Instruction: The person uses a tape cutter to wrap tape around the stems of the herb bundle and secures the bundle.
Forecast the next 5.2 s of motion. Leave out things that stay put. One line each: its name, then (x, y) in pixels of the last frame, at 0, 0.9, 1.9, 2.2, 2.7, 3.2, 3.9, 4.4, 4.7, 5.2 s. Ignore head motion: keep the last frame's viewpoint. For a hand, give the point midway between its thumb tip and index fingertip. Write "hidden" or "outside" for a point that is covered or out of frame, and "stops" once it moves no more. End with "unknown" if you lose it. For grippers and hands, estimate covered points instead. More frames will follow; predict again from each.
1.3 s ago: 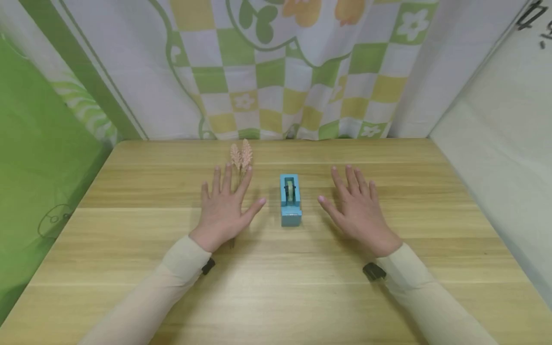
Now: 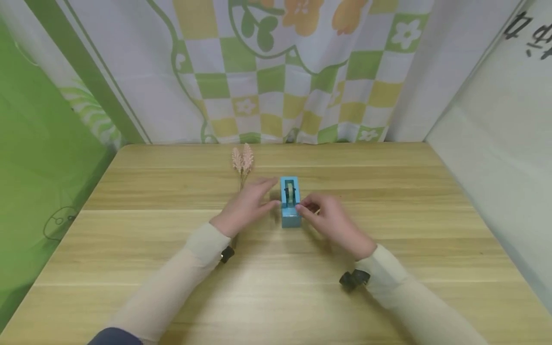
right hand: (301, 209) (295, 209) (295, 206) (295, 210) (296, 218) (298, 224) (297, 233) (297, 242) (297, 246) (295, 255)

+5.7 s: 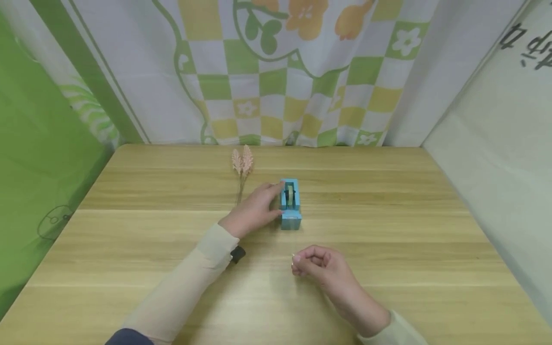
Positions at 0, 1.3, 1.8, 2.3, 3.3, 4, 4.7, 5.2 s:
pink herb bundle with thin stems: (242, 172) (249, 170) (252, 158) (245, 177) (248, 254) (288, 241) (337, 241) (343, 242)
left hand: (286, 194) (237, 204) (224, 191) (211, 213) (195, 265) (242, 247) (285, 244) (290, 246)

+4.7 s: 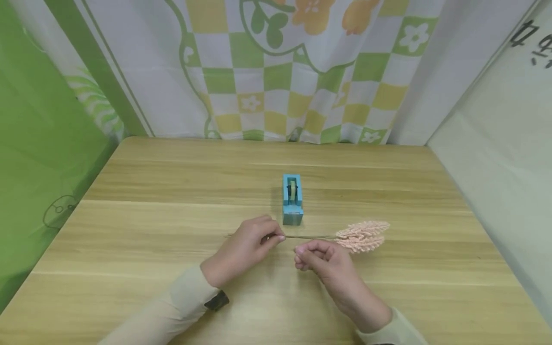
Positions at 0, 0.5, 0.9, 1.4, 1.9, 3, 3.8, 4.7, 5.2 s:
pink herb bundle with thin stems: (340, 238) (345, 239) (346, 240) (347, 239) (345, 238) (353, 237) (351, 238) (358, 244) (358, 244)
right hand: (299, 252) (298, 252) (298, 252) (300, 246) (299, 244) (302, 236) (301, 238) (306, 240) (306, 242)

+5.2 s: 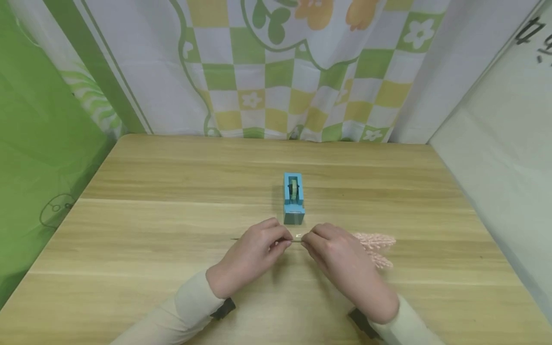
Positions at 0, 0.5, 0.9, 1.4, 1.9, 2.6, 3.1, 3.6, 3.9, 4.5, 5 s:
pink herb bundle with thin stems: (361, 245) (358, 240) (359, 242) (357, 238) (362, 244) (361, 245) (357, 238) (358, 235) (359, 238) (359, 241) (355, 234)

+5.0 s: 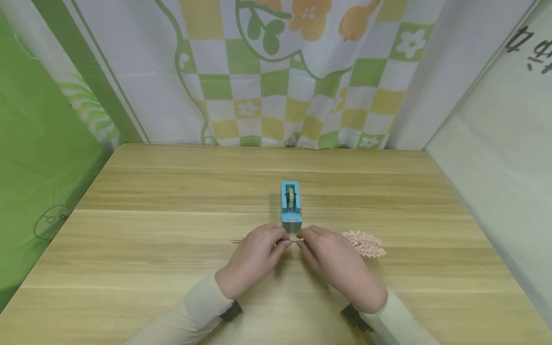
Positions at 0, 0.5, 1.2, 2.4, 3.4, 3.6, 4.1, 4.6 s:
pink herb bundle with thin stems: (352, 241) (351, 239) (352, 244) (348, 231) (352, 238) (351, 237) (345, 235) (345, 232)
left hand: (293, 243) (291, 243) (292, 240) (291, 237) (293, 233) (294, 233) (294, 233) (289, 231)
right hand: (303, 242) (302, 242) (301, 240) (302, 235) (302, 234) (301, 233) (297, 230) (296, 230)

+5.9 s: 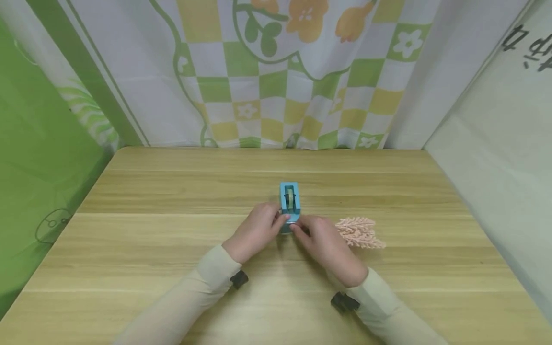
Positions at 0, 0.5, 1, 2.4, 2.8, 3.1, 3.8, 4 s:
pink herb bundle with thin stems: (344, 231) (346, 229) (346, 234) (353, 238) (358, 241) (358, 245) (358, 246) (361, 249)
left hand: (290, 219) (291, 219) (286, 221) (295, 236) (296, 237) (295, 239) (292, 246) (290, 249)
right hand: (297, 232) (297, 232) (299, 235) (298, 235) (297, 237) (298, 239) (304, 247) (306, 250)

